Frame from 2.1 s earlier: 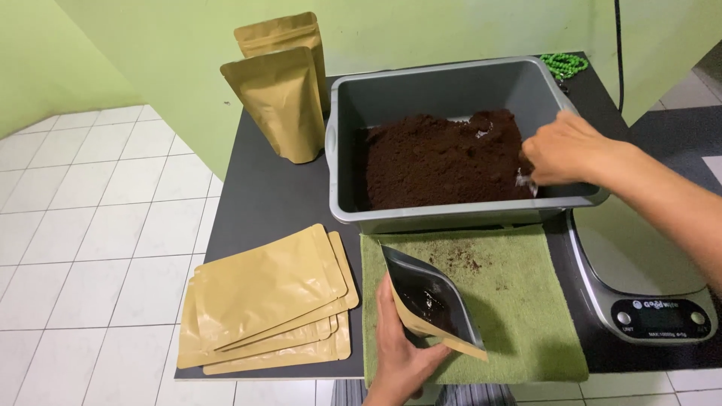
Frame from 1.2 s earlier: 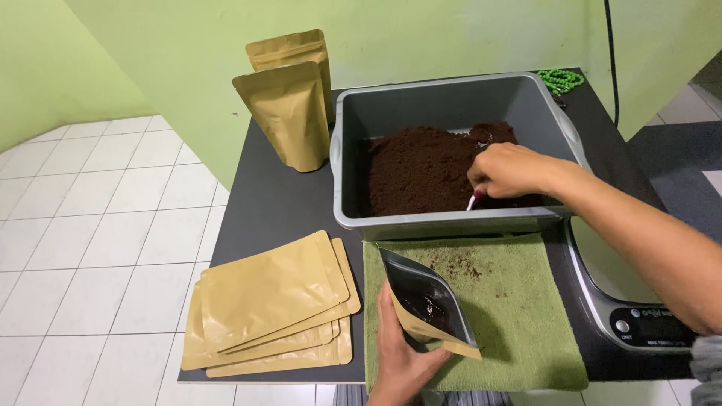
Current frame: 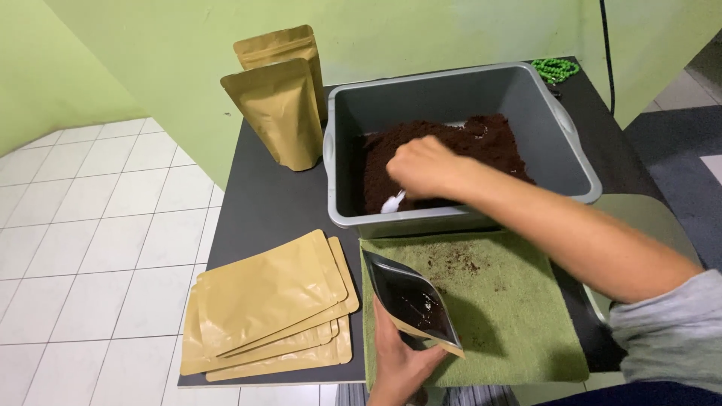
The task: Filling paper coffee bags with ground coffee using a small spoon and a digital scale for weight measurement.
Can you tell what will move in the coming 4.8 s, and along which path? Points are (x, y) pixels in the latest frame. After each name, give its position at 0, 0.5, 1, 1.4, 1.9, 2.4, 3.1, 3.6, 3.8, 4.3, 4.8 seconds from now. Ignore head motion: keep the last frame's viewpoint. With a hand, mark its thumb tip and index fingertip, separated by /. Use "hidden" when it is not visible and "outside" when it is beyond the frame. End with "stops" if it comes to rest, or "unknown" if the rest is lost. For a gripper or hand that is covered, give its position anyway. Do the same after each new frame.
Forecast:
kraft paper coffee pouch: (412, 307) (415, 306) (420, 308) (416, 306) (391, 293) (377, 256) (402, 271) (392, 285) (403, 282) (401, 281) (366, 205)
small white plastic spoon: (395, 201) (371, 203) (436, 147) (442, 154) (438, 173) (451, 147) (463, 147) (486, 141) (481, 158) (464, 156) (492, 129)
left hand: (459, 342)/(406, 283) (458, 340)/(407, 284) (460, 342)/(408, 282) (469, 345)/(407, 279) (468, 342)/(378, 251) (429, 289)/(370, 240) (436, 298)/(366, 241) (459, 323)/(351, 251) (453, 311)/(349, 252) (444, 306)/(345, 250) (394, 245)/(334, 141)
right hand: (419, 179)/(420, 179) (394, 184)/(380, 184) (461, 137)/(455, 140) (478, 140)/(459, 140) (466, 151)/(457, 157) (474, 137)/(461, 142) (502, 133)/(490, 140) (520, 127)/(511, 128) (515, 144)/(503, 146) (490, 151)/(479, 156) (517, 127)/(506, 128)

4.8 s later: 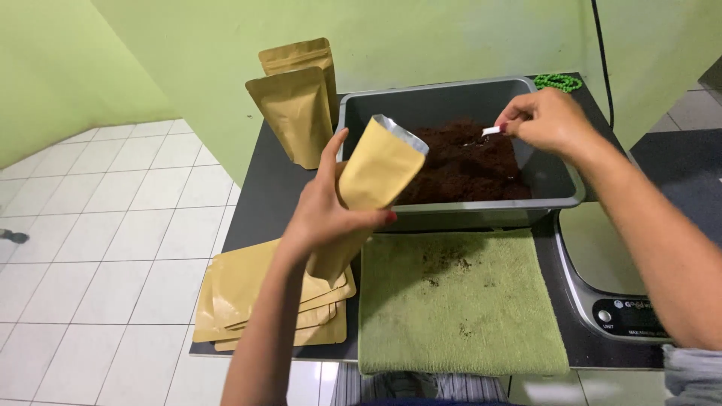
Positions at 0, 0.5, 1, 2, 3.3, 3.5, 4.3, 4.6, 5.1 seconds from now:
kraft paper coffee pouch: (367, 186) (380, 176) (397, 172) (437, 269) (440, 293) (445, 300) (429, 293) (442, 279) (441, 249)
small white plastic spoon: (490, 131) (486, 97) (476, 111) (462, 130) (390, 157) (431, 156) (474, 148) (467, 164) (476, 138)
left hand: (388, 222)/(342, 130) (400, 205)/(363, 123) (425, 197)/(373, 111) (472, 293)/(377, 246) (460, 302)/(392, 274) (451, 311)/(397, 287) (463, 295)/(376, 277) (454, 295)/(383, 266) (465, 278)/(390, 239)
right hand: (512, 129)/(503, 130) (522, 92)/(510, 87) (489, 101)/(475, 98) (493, 129)/(482, 125) (406, 147)/(401, 148) (447, 150)/(433, 142) (503, 139)/(496, 139) (487, 157)/(479, 161) (496, 138)/(490, 138)

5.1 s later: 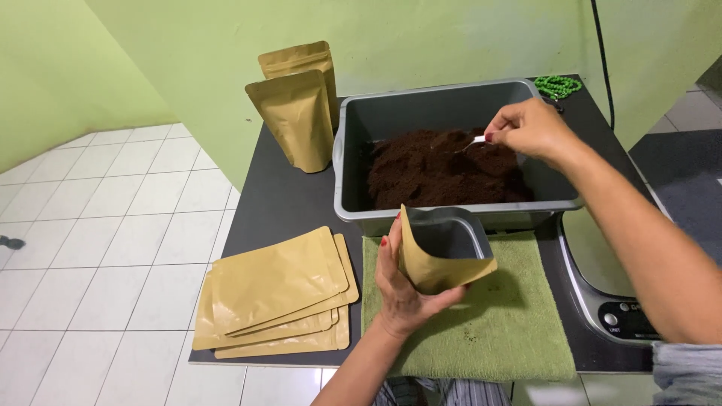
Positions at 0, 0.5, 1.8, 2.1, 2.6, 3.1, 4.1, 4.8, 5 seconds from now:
kraft paper coffee pouch: (442, 254) (440, 237) (440, 235) (440, 232) (420, 248) (427, 245) (434, 238) stops
small white plastic spoon: (476, 140) (495, 125) (459, 202) (463, 192) (501, 161) (485, 174) (511, 129) (475, 189) (472, 189)
left hand: (467, 283)/(390, 245) (459, 269)/(384, 228) (458, 269)/(381, 226) (460, 268)/(381, 226) (455, 276)/(375, 228) (457, 275)/(372, 225) (460, 273)/(375, 229) stops
right hand: (497, 139)/(491, 140) (522, 119)/(515, 116) (510, 192)/(489, 194) (520, 183)/(500, 183) (536, 152)/(530, 150) (499, 171)/(496, 173) (547, 128)/(533, 130) (514, 179)/(502, 191) (517, 183)/(500, 190)

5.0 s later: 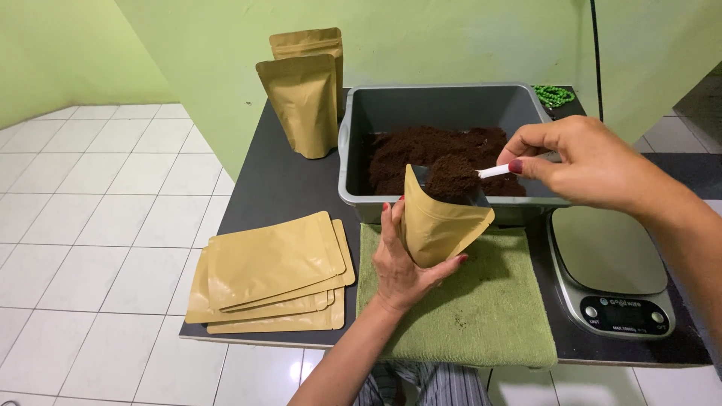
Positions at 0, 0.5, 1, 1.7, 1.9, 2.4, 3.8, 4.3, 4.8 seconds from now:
kraft paper coffee pouch: (442, 221) (442, 219) (443, 217) (418, 229) (420, 231) (431, 225) (446, 212) (446, 213) (440, 216)
small white plastic spoon: (483, 173) (473, 188) (514, 179) (492, 131) (478, 139) (477, 161) (509, 146) (487, 163) (516, 130)
left hand: (462, 255)/(388, 207) (461, 253)/(392, 206) (462, 250)/(395, 203) (449, 254)/(371, 214) (454, 256)/(366, 214) (454, 251)/(374, 213) (459, 247)/(392, 205) stops
right hand: (526, 168)/(509, 174) (533, 176)/(516, 182) (560, 196)/(551, 186) (529, 133)/(520, 131) (506, 140)/(498, 139) (494, 160)/(486, 162) (542, 146)/(533, 148) (515, 162)/(511, 163) (557, 136)/(544, 132)

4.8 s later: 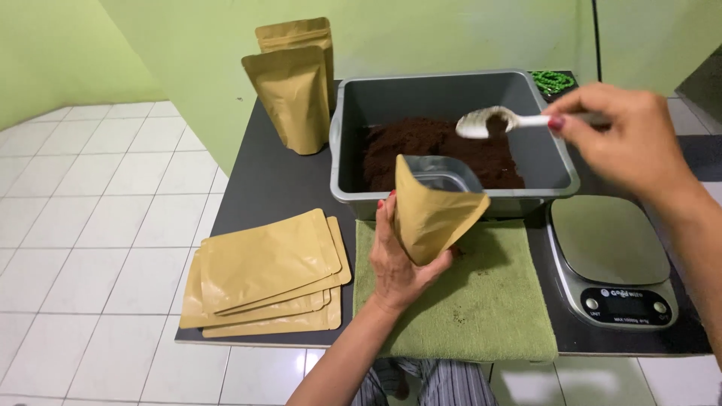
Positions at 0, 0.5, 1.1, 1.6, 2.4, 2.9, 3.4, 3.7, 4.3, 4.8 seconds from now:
kraft paper coffee pouch: (435, 212) (425, 222) (431, 217) (435, 215) (437, 209) (438, 211) (434, 210) (433, 216) (424, 216) (434, 214)
small white plastic spoon: (512, 121) (476, 166) (472, 150) (506, 113) (505, 130) (473, 160) (496, 138) (488, 130) (459, 150) (481, 134)
left hand: (450, 246)/(385, 205) (449, 251)/(369, 202) (453, 248)/(372, 201) (452, 244)/(378, 201) (455, 243)/(383, 201) (454, 245)/(382, 202) (450, 244)/(381, 201) (448, 248)/(382, 200) (446, 241)/(369, 199) (457, 245)/(377, 199)
right hand: (555, 126)/(541, 122) (495, 158)/(499, 163) (492, 148)/(481, 153) (527, 111)/(523, 116) (533, 123)/(524, 130) (502, 151)/(495, 157) (537, 131)/(528, 136) (522, 127)/(517, 127) (475, 142)/(468, 147) (498, 130)/(493, 136)

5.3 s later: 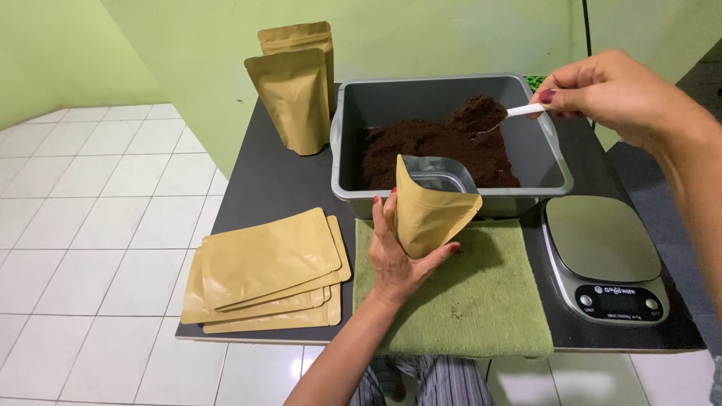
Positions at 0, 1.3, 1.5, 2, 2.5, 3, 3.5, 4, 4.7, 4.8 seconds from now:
kraft paper coffee pouch: (433, 209) (443, 209) (442, 209) (440, 217) (447, 272) (450, 276) (442, 227) (445, 220) (439, 213) (440, 213)
small white plastic spoon: (509, 113) (465, 187) (461, 185) (505, 129) (468, 147) (462, 168) (475, 138) (505, 112) (505, 151) (501, 157)
left hand: (455, 242)/(380, 198) (451, 249)/(387, 206) (452, 250)/(390, 207) (455, 254)/(392, 207) (451, 286)/(391, 252) (436, 277)/(403, 256) (462, 261)/(396, 212) (454, 250)/(395, 207) (450, 246)/(386, 204) (451, 248)/(386, 205)
right hand: (549, 103)/(532, 111) (525, 196)/(495, 185) (525, 197)/(494, 188) (560, 133)/(539, 125) (492, 147)/(491, 144) (478, 164)/(474, 170) (496, 137)/(489, 142) (543, 110)/(529, 116) (552, 138)/(535, 156) (548, 145)/(533, 162)

